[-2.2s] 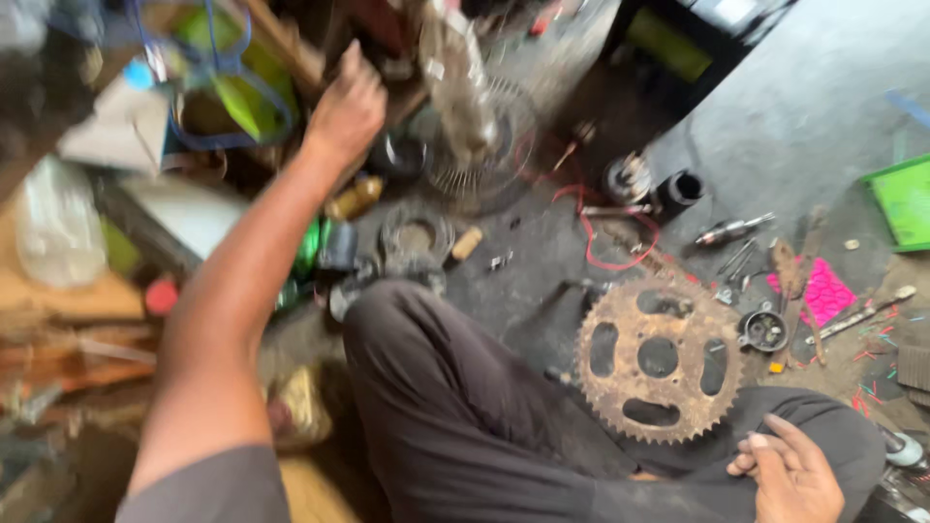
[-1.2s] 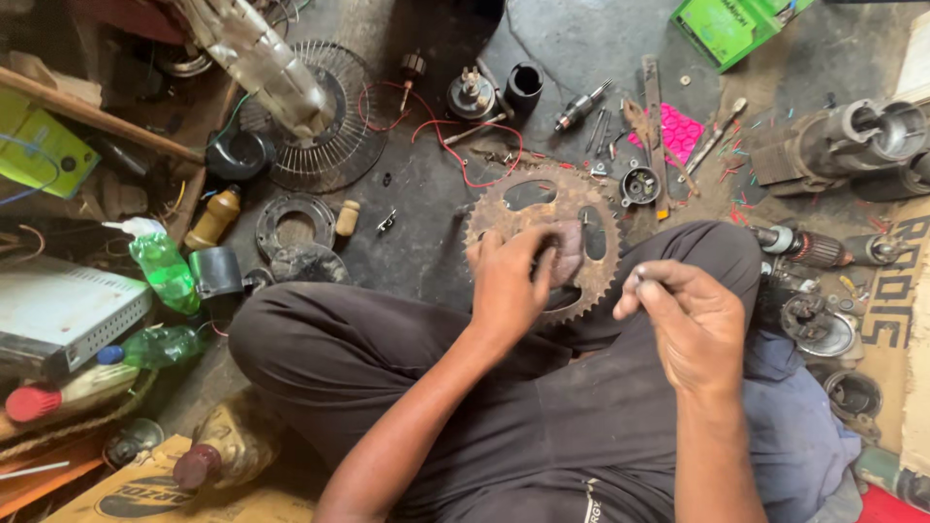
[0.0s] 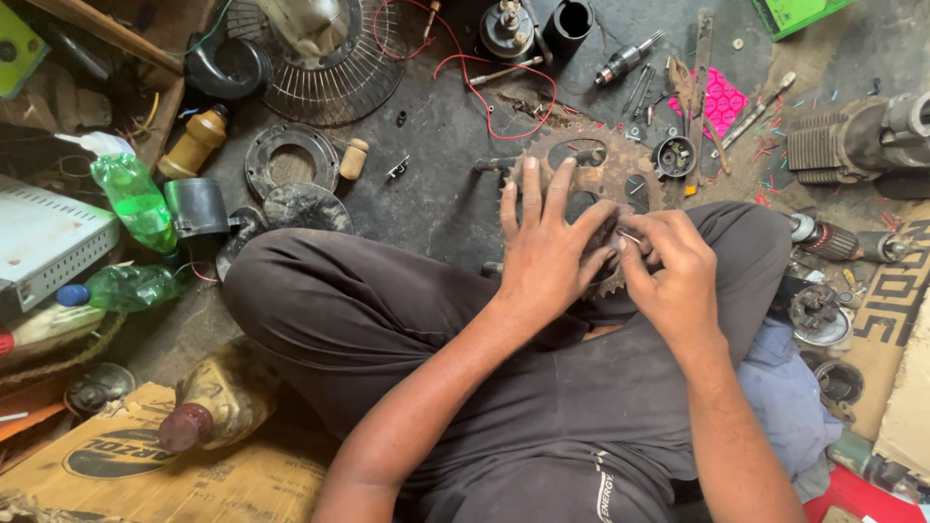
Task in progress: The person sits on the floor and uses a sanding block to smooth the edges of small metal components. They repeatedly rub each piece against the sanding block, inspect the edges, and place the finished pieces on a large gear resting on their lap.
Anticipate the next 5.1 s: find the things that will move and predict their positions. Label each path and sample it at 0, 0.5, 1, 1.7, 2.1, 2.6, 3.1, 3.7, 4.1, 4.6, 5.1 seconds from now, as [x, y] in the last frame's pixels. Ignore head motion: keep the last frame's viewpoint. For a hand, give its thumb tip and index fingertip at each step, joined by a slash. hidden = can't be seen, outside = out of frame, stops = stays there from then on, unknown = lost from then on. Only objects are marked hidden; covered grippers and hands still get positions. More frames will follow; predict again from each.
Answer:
small metal pin: [628, 237] [639, 231] [650, 268] [653, 274] [654, 275] [654, 280] [648, 271] [633, 232] [618, 221] [616, 219] [616, 233]
left hand: [606, 252]/[610, 204] [611, 249]/[616, 208] [631, 280]/[642, 246] [623, 269]/[642, 260] [634, 285]/[641, 259] [629, 281]/[637, 264] [630, 281]/[630, 261] [599, 261]/[606, 216] stops
right hand: [624, 242]/[626, 217] [638, 237]/[646, 221] [661, 274]/[685, 247] [642, 274]/[659, 258] [654, 273]/[661, 275] [649, 283]/[663, 275] [652, 277]/[664, 272] [641, 237]/[642, 227] [628, 237]/[622, 218] [627, 240]/[620, 222] [628, 255]/[620, 233]

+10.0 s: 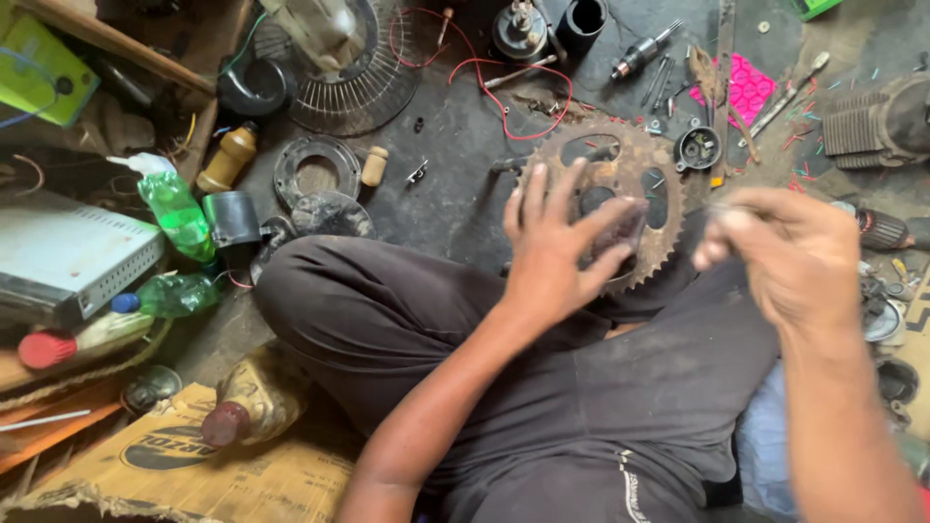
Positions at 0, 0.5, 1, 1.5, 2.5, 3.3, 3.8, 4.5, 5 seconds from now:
small metal pin: [716, 215] [776, 270] [760, 275] [720, 255] [709, 260] [680, 266] [699, 272] [693, 269] [684, 270]
small silver metal bracket: [417, 173] [429, 150] [441, 127] [693, 227] [724, 247] [661, 250] [669, 262] [662, 264] [653, 266]
left hand: [620, 250]/[623, 199] [442, 148]/[419, 125] [451, 140]/[440, 127] [667, 242]/[682, 221] [699, 279]/[720, 235] [654, 266]/[663, 229] [658, 279]/[672, 239] [656, 286]/[666, 241] [652, 281]/[652, 244]
right hand: [732, 215]/[722, 207] [792, 273]/[775, 273] [776, 281]/[761, 280] [732, 265]/[729, 252] [726, 271]/[720, 257] [692, 277]/[687, 269] [688, 283]/[715, 270] [688, 276]/[704, 272] [679, 278]/[695, 273]

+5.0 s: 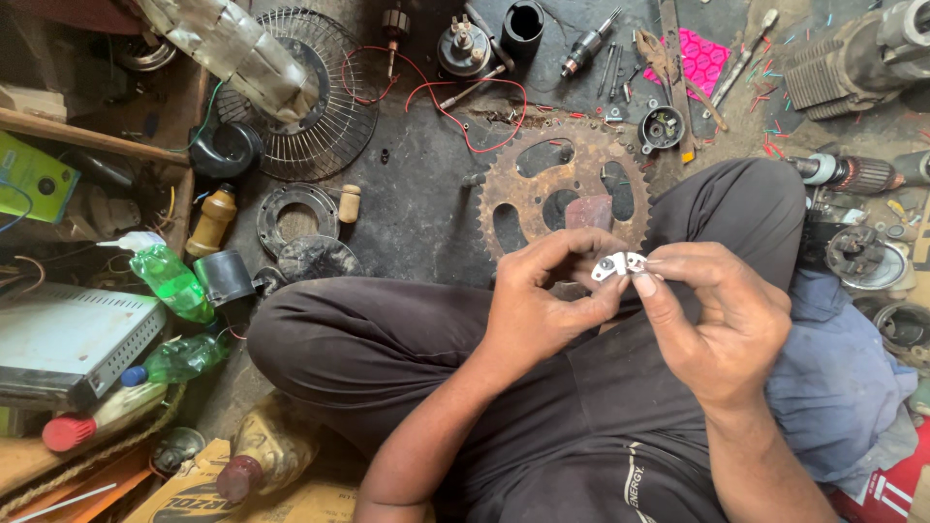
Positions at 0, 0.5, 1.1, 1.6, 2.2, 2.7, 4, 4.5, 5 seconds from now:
small metal pin: [648, 264] [637, 276] [638, 277] [646, 268] [646, 273] [646, 278] [617, 275] [709, 68] [644, 70]
small silver metal bracket: [618, 266] [613, 275] [611, 276] [618, 273] [612, 276] [614, 281] [595, 262] [490, 184] [489, 155]
left hand: [620, 280]/[615, 244] [610, 287]/[610, 255] [612, 287]/[613, 255] [616, 290]/[615, 253] [617, 288]/[614, 256] [615, 294]/[614, 260] [581, 275]/[594, 248] [478, 193]/[472, 176] [480, 166]/[469, 152]
right hand: [645, 274]/[659, 266] [635, 284]/[653, 277] [635, 285]/[655, 275] [644, 276]/[663, 269] [632, 282]/[657, 281] [633, 286]/[657, 286] [632, 284]/[633, 269] [720, 68]/[722, 67] [643, 74]/[643, 62]

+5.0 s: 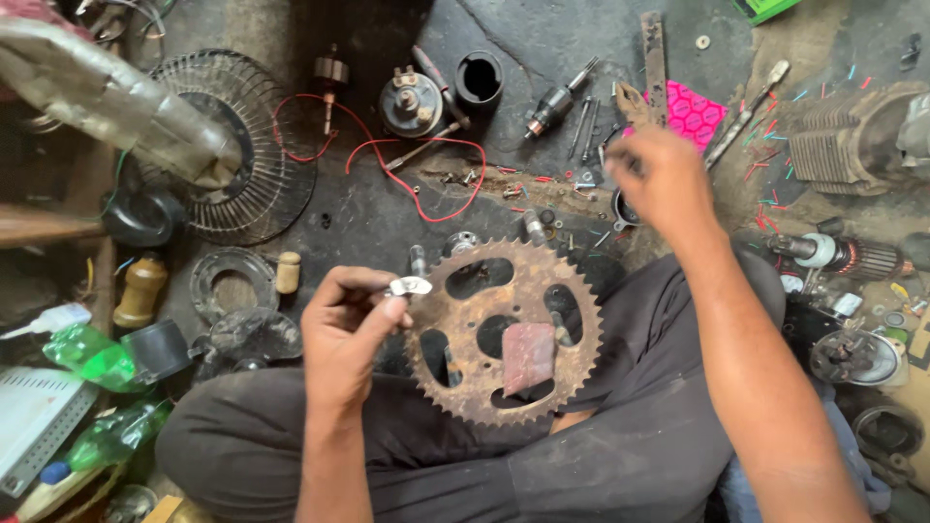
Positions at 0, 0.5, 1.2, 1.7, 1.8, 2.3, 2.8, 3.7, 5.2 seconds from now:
small silver metal bracket: [408, 288] [450, 402] [360, 376] [310, 363] [310, 363] [372, 375] [438, 389] [570, 487] hidden
small metal pin: hidden hidden [666, 361] [675, 423] [656, 427] [633, 421] [612, 499] [584, 519] [643, 424]
left hand: [396, 302]/[384, 283] [449, 392]/[443, 368] [366, 291]/[347, 272] [521, 386]/[489, 362] [522, 391]/[489, 361] [330, 259]/[333, 247] [420, 442]/[418, 405] outside/[566, 493] [382, 305]/[363, 293]
right hand: [610, 161]/[610, 147] [584, 214]/[587, 198] [678, 379]/[674, 352] [682, 429]/[681, 410] [669, 432]/[671, 413] [640, 430]/[648, 411] [616, 511]/[622, 504] outside [658, 421]/[663, 410]

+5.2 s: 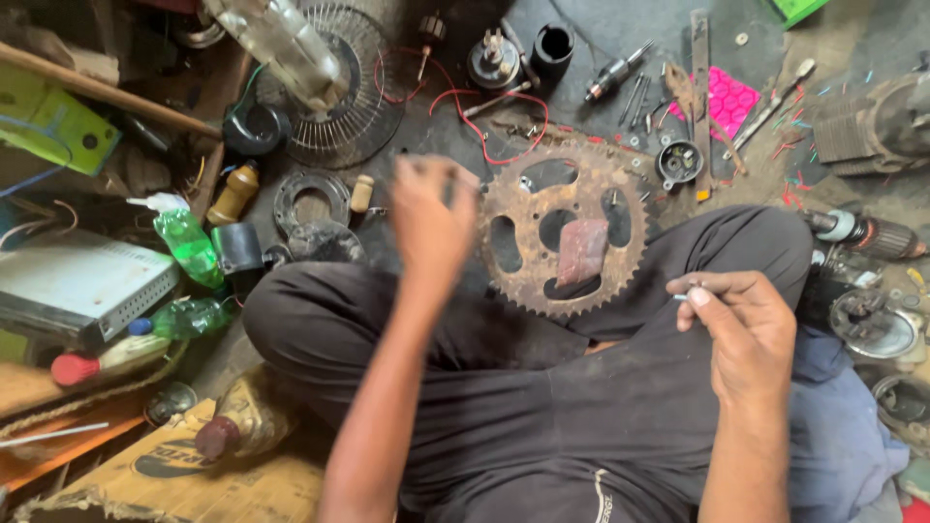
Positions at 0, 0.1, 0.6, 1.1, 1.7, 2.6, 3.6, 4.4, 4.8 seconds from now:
reddish sanding block: [581, 251] [581, 251] [579, 223] [223, 16] [375, 100] [573, 209] [578, 225] stops
small metal pin: [683, 298] [685, 295] [685, 262] [674, 259] [661, 255] [664, 264] [597, 226] [597, 229] [588, 217]
left hand: [468, 184]/[452, 174] [532, 224]/[518, 215] [566, 227]/[557, 201] [251, 32]/[239, 29] [239, 103]/[234, 97] [577, 225]/[560, 193] [586, 252]/[572, 202] stops
right hand: [697, 293]/[703, 284] [701, 288]/[704, 281] [701, 261]/[696, 254] [669, 201]/[669, 196] [674, 237]/[673, 230] [680, 268]/[687, 243] [597, 231]/[597, 214] [596, 235]/[600, 217] [593, 231]/[592, 213]

